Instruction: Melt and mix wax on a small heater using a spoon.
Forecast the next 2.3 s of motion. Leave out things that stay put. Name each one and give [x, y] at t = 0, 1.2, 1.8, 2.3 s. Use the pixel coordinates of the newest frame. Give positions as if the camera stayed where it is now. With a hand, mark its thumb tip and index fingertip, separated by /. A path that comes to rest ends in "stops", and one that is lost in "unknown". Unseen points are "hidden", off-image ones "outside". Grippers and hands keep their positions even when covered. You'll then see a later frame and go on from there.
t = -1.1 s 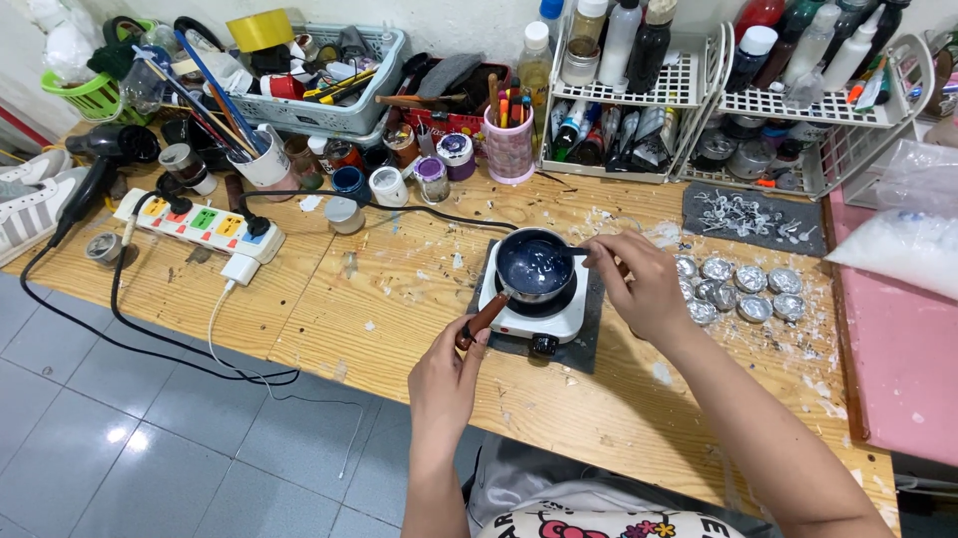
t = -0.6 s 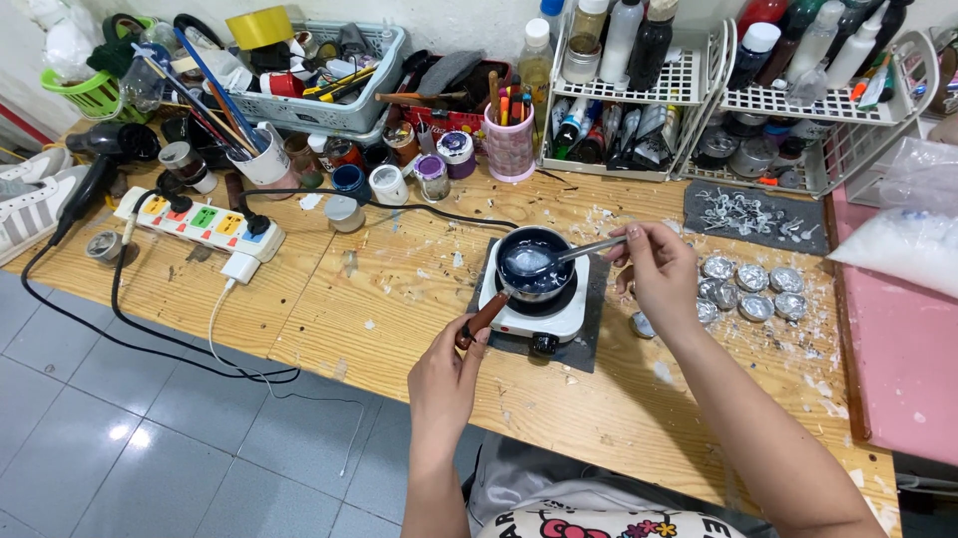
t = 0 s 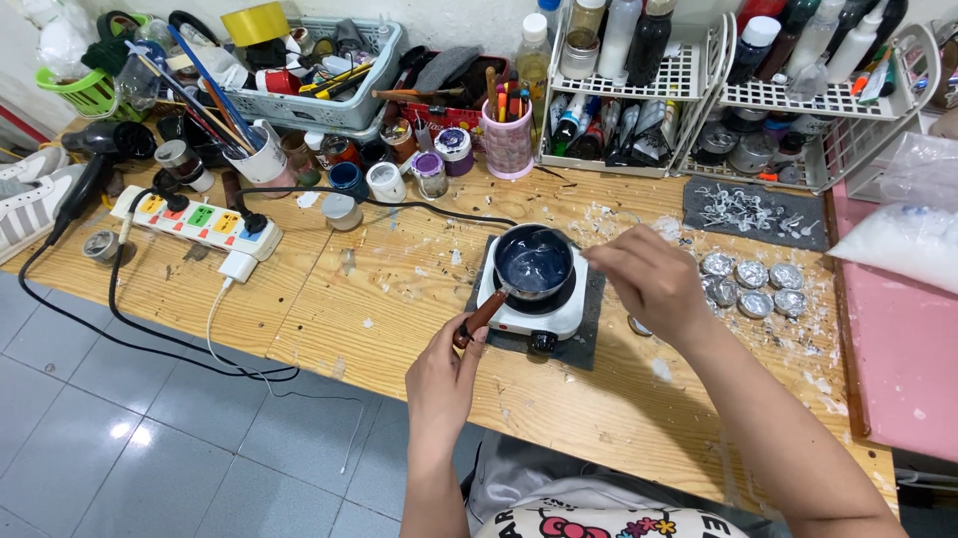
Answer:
metal spoon: [575, 254] [561, 250] [555, 254] [565, 243]
right hand: [595, 258]/[590, 254] [576, 259]/[573, 247] [580, 242]/[573, 241] [578, 232]/[582, 226]

